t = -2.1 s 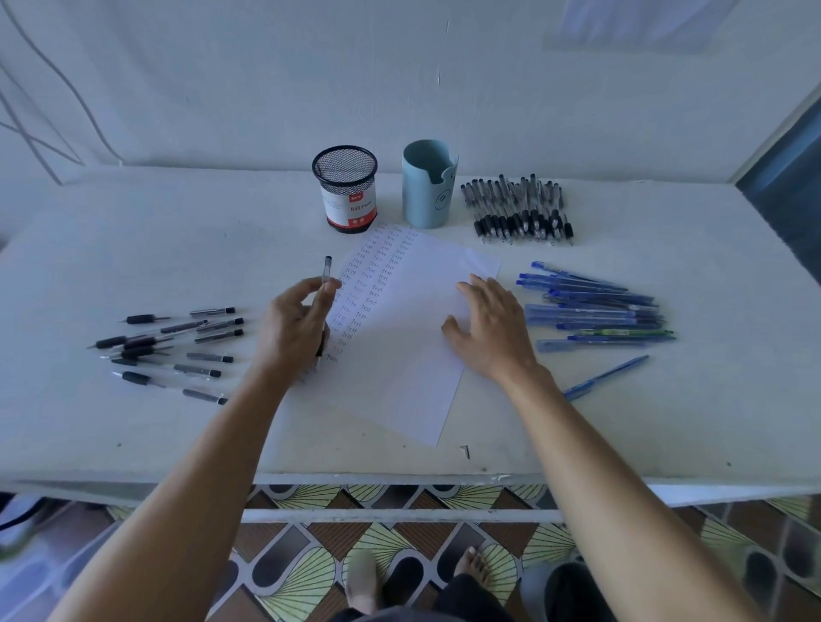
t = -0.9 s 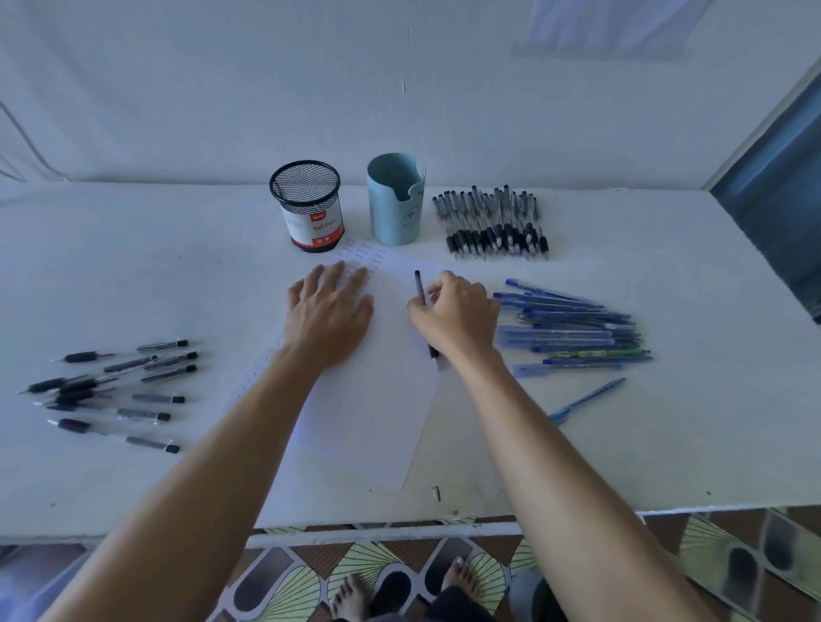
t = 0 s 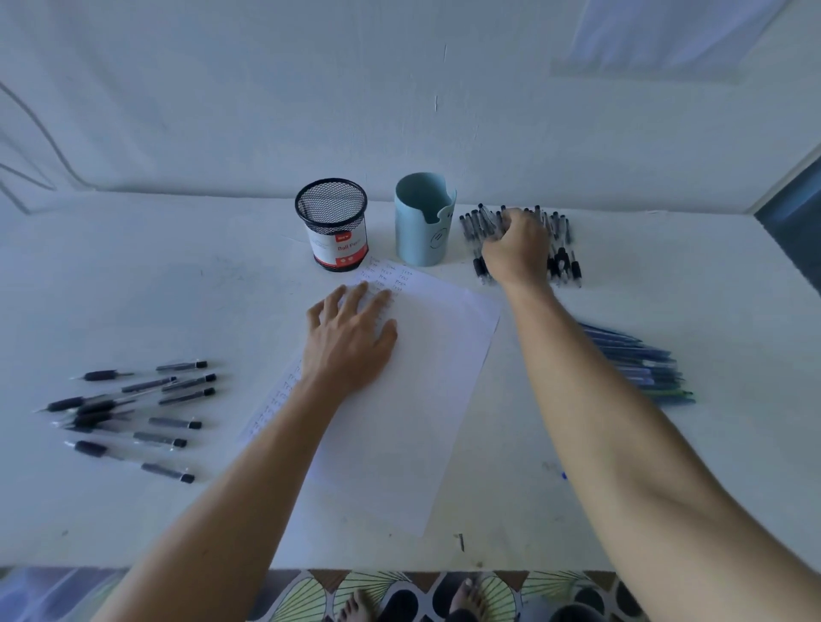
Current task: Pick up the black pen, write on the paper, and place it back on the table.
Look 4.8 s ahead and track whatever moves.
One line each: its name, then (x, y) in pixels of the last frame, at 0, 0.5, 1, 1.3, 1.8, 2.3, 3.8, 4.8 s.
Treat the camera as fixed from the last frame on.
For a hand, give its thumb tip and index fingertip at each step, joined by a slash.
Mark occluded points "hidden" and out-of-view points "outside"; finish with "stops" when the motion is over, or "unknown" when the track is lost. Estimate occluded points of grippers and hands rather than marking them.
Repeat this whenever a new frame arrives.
black pen with clear barrel: (142, 371) (142, 371) (142, 375) (184, 357) (271, 363) (203, 351) (263, 382) (273, 388)
left hand: (389, 321)/(384, 289) (282, 321)/(297, 306) (170, 381)/(202, 359) (223, 345)/(220, 331) (258, 310)/(299, 347) (221, 341)/(222, 300) (279, 403)/(264, 403) (291, 413)/(276, 412)
right hand: (500, 243)/(502, 227) (396, 367)/(403, 330) (398, 372)/(406, 327) (401, 375)/(411, 337) (399, 375)/(409, 345) (387, 383)/(409, 333) (393, 384)/(411, 332) (400, 384)/(410, 333)

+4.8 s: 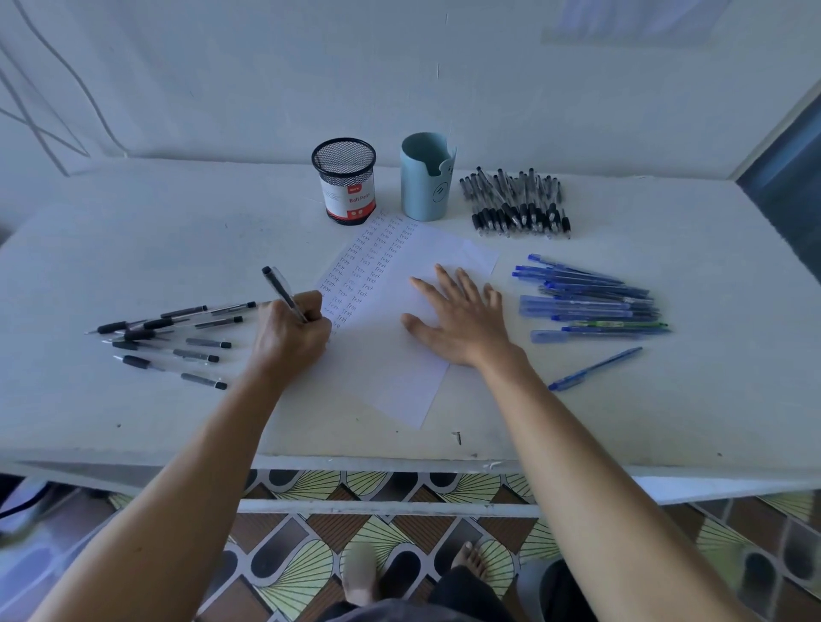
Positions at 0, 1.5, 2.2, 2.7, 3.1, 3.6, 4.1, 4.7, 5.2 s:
black pen with clear barrel: (296, 309) (412, 301) (467, 250) (525, 200) hidden hidden hidden hidden hidden
black pen with clear barrel: (198, 314) (198, 314) (198, 314) (198, 314) (198, 314) (198, 314) (214, 307) (291, 293) (286, 301)
left hand: (311, 332)/(299, 328) (408, 274)/(399, 278) (386, 272)/(382, 247) (388, 271)/(382, 251) (387, 273)/(382, 250) (310, 263)/(327, 255) (242, 290)/(244, 286) (273, 238)/(310, 262) (278, 266)/(327, 298)
right hand: (406, 315)/(415, 274) (425, 310)/(445, 268) (467, 241)/(461, 250) (522, 191)/(522, 188) (493, 196)/(496, 189) (416, 304)/(422, 281) (411, 309)/(422, 276) (401, 313)/(424, 276) (402, 313)/(425, 274)

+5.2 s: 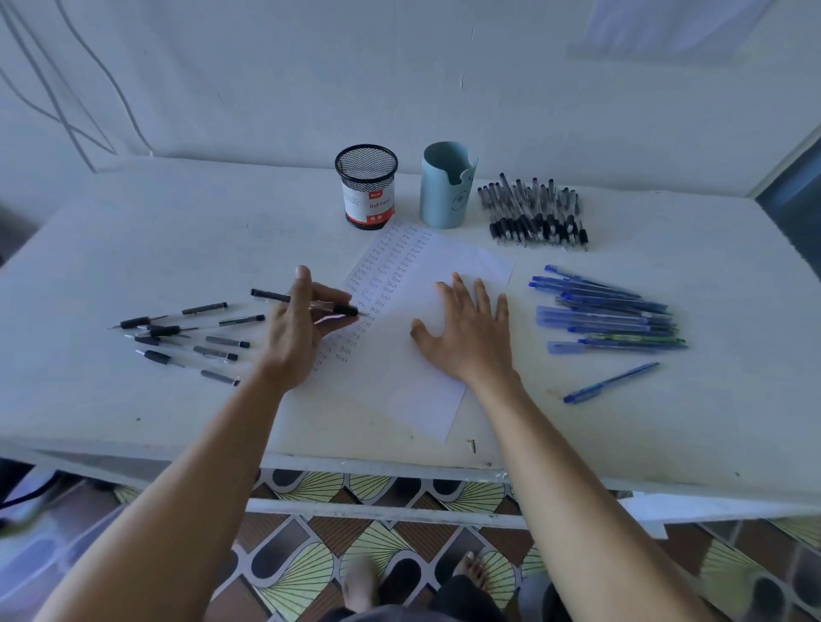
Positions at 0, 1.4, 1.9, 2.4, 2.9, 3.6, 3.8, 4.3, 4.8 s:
black pen with clear barrel: (307, 303) (298, 322) (301, 323) (282, 311) (363, 298) (411, 307) (426, 305) (539, 223) (543, 209)
left hand: (301, 268)/(347, 301) (316, 341)/(298, 335) (322, 342)/(303, 337) (311, 298)/(307, 292) (370, 267)/(380, 284) (387, 267)/(389, 244) stops
right hand: (418, 319)/(442, 281) (418, 319)/(441, 281) (418, 319)/(441, 281) (418, 319)/(442, 281) (424, 316)/(442, 280) (401, 299)/(438, 299) (421, 301)/(433, 301) (535, 226)/(534, 237) (533, 205)/(543, 196)

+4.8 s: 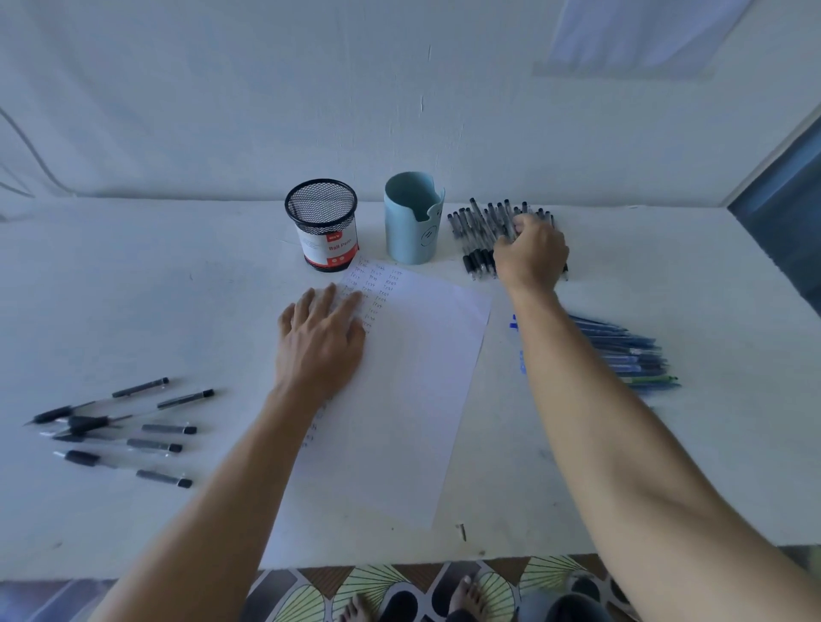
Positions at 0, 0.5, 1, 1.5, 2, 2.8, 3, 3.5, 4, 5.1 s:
black pen with clear barrel: (140, 409) (140, 409) (142, 407) (208, 374) (247, 398) (243, 408) (247, 410) (255, 411) (258, 414) (274, 402)
left hand: (353, 319)/(354, 290) (340, 310)/(343, 289) (188, 399)/(189, 377) (181, 317)/(239, 345) (265, 351)/(274, 316) (283, 425)/(262, 433) (277, 428)/(253, 431) (279, 433)/(254, 430) (281, 433)/(259, 433) (270, 357)/(307, 371)
right hand: (508, 236)/(517, 223) (386, 363)/(407, 321) (387, 366)/(406, 317) (387, 367)/(407, 317) (387, 367)/(409, 317) (388, 366)/(408, 316) (388, 366)/(408, 316) (388, 366)/(408, 317) (388, 366)/(408, 317) (446, 354)/(454, 319)

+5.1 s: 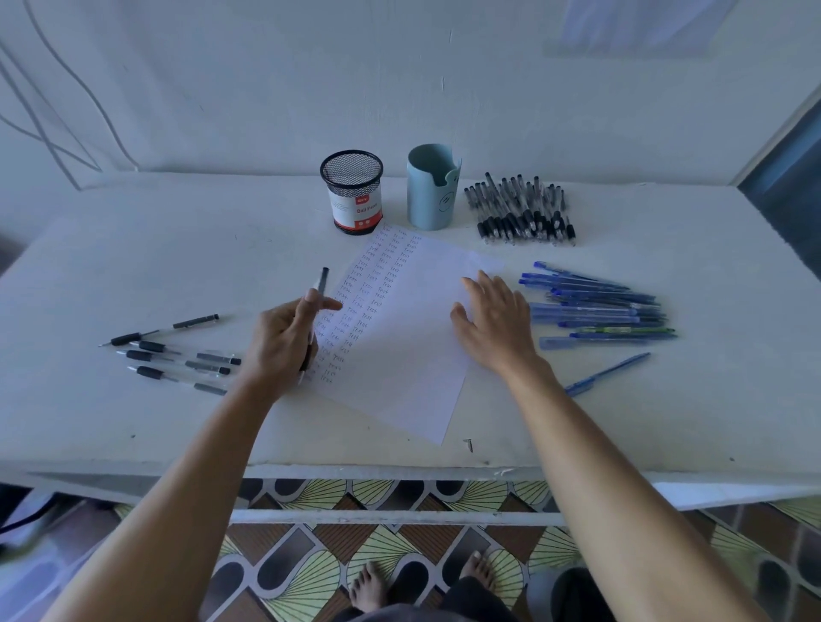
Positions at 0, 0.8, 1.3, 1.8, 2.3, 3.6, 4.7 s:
black pen with clear barrel: (312, 324) (426, 313) (441, 321) (506, 229) (520, 203) hidden hidden
black pen with clear barrel: (162, 331) (162, 331) (162, 331) (162, 331) (162, 331) (169, 331) (291, 326)
left hand: (309, 286)/(339, 305) (444, 295)/(422, 298) (404, 278)/(388, 248) (407, 278)/(389, 247) (407, 278)/(389, 247) (187, 338)/(194, 337) (327, 296)/(329, 332)
right hand: (460, 303)/(468, 275) (468, 303)/(468, 278) (435, 309)/(463, 296) (504, 224)/(500, 229) (525, 200)/(522, 196) (412, 316)/(423, 281) (413, 317)/(424, 282)

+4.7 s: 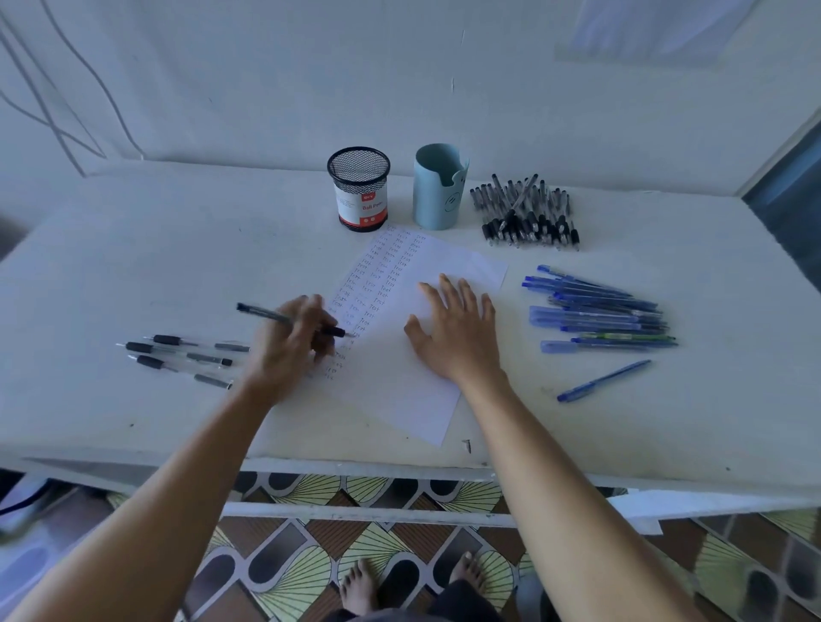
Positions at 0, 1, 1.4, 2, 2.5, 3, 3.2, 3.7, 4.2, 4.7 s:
black pen with clear barrel: (294, 321) (289, 338) (290, 337) (284, 332) (317, 328) (390, 311) (431, 302) (449, 299) (548, 198) (544, 207)
white sheet of paper with writing: (400, 328) (400, 328) (400, 328) (400, 328) (400, 328) (400, 328) (400, 328) (405, 343) stops
left hand: (331, 292)/(331, 328) (309, 358)/(290, 351) (314, 357)/(293, 351) (314, 353)/(295, 351) (313, 289)/(340, 308) (404, 285)/(390, 293) (444, 276)/(421, 283) (406, 263)/(400, 240) stops
right hand: (415, 316)/(426, 282) (414, 316)/(426, 282) (414, 316)/(426, 282) (415, 316)/(427, 282) (444, 311)/(451, 284) (447, 312)/(454, 288) (455, 308)/(456, 289) (446, 289)/(454, 292) (550, 211)/(551, 206) (538, 204)/(542, 196)

